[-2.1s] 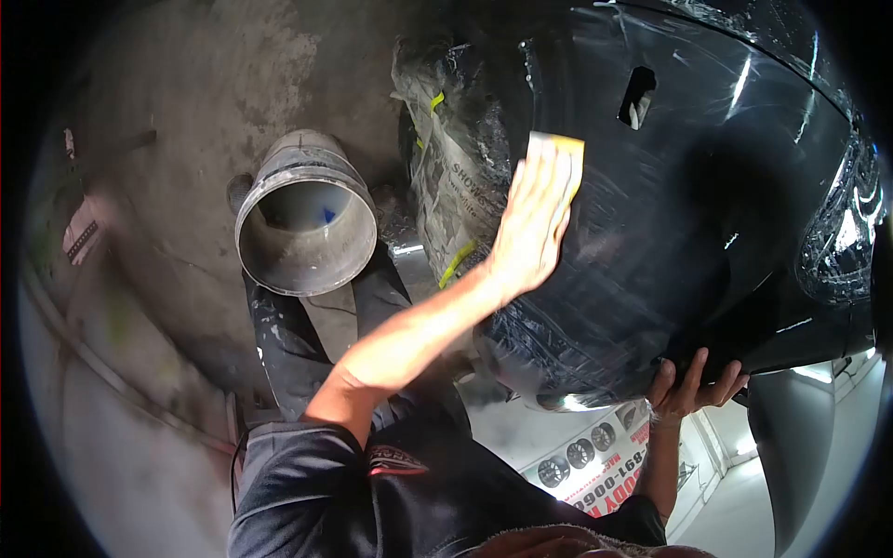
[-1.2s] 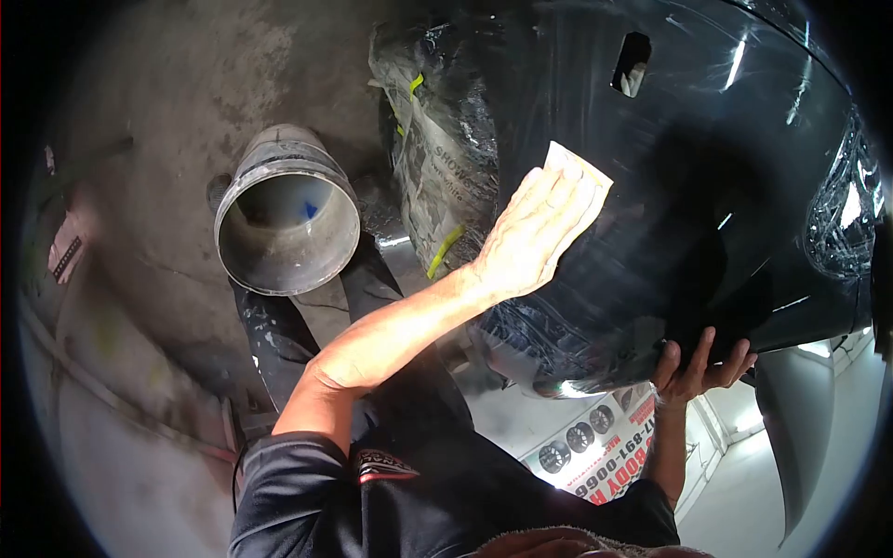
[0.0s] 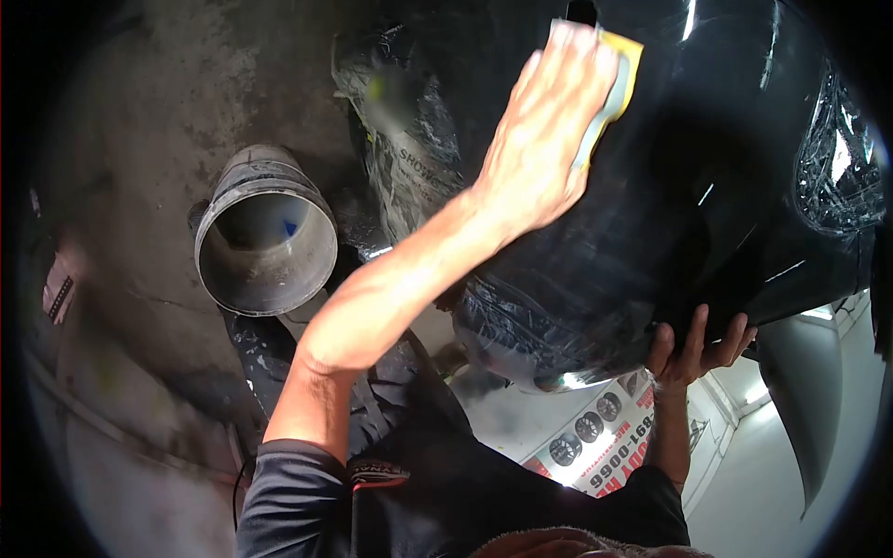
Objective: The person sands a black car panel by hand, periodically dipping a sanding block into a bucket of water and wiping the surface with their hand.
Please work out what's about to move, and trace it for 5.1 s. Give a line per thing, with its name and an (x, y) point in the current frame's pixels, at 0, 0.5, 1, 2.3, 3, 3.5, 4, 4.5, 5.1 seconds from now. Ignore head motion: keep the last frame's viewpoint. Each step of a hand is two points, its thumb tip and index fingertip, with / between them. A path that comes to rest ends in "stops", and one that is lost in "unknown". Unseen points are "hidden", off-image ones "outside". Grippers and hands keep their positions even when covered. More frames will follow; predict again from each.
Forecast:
yellow sanding block with gray sandpaper: (597, 84) (642, 117) (617, 208) (616, 129) (503, 174) (442, 56) (454, 73) (491, 210) (487, 139)
left hand: (580, 152)/(603, 88) (616, 171)/(655, 116) (609, 227)/(645, 177) (598, 194)/(609, 130) (511, 210)/(509, 157) (455, 81)/(445, 52) (453, 101)/(450, 64) (493, 252)/(488, 211) (485, 157)/(478, 109)

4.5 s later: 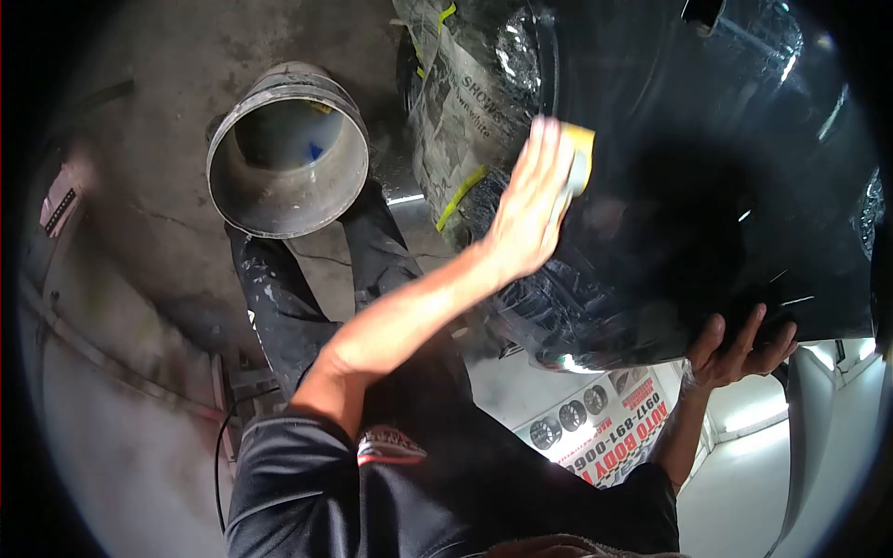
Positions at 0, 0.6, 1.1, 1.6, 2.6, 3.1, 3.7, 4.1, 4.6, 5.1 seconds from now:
yellow sanding block with gray sandpaper: (567, 156) (585, 78) (628, 65) outside (613, 80) (598, 2) outside outside (572, 41) (589, 80)
left hand: (556, 202)/(566, 154) (576, 98)/(584, 45) (620, 75)/(637, 23) outside (597, 86)/(620, 31) (581, 34)/outside (585, 21)/outside outside (574, 53)/(557, 10) (581, 110)/(588, 58)

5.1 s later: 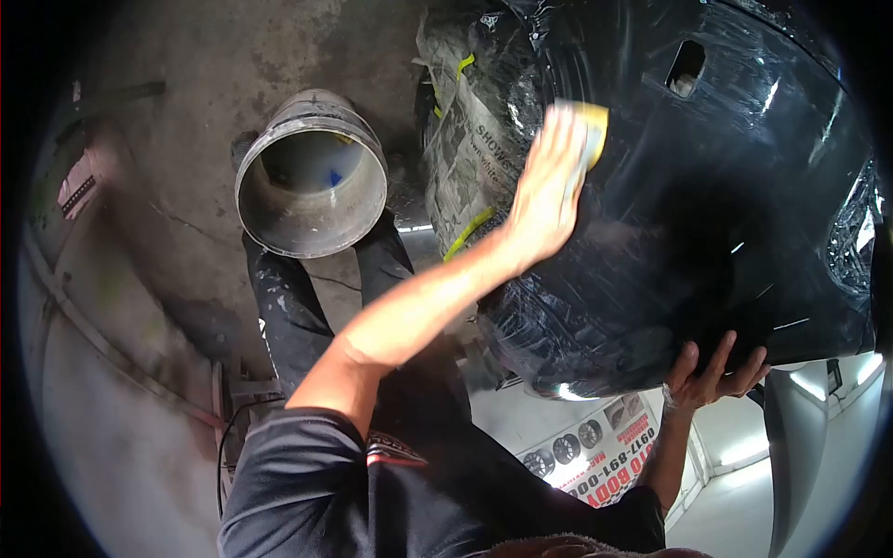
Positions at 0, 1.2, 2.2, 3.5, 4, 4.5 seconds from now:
yellow sanding block with gray sandpaper: (582, 135) (621, 212) (766, 121) (804, 105) (816, 132) (784, 135)
left hand: (574, 162)/(581, 116) (610, 241)/(634, 201) (754, 132)/(792, 110) (785, 113)/(824, 110) (776, 132)/(827, 127) (755, 139)/(802, 122)

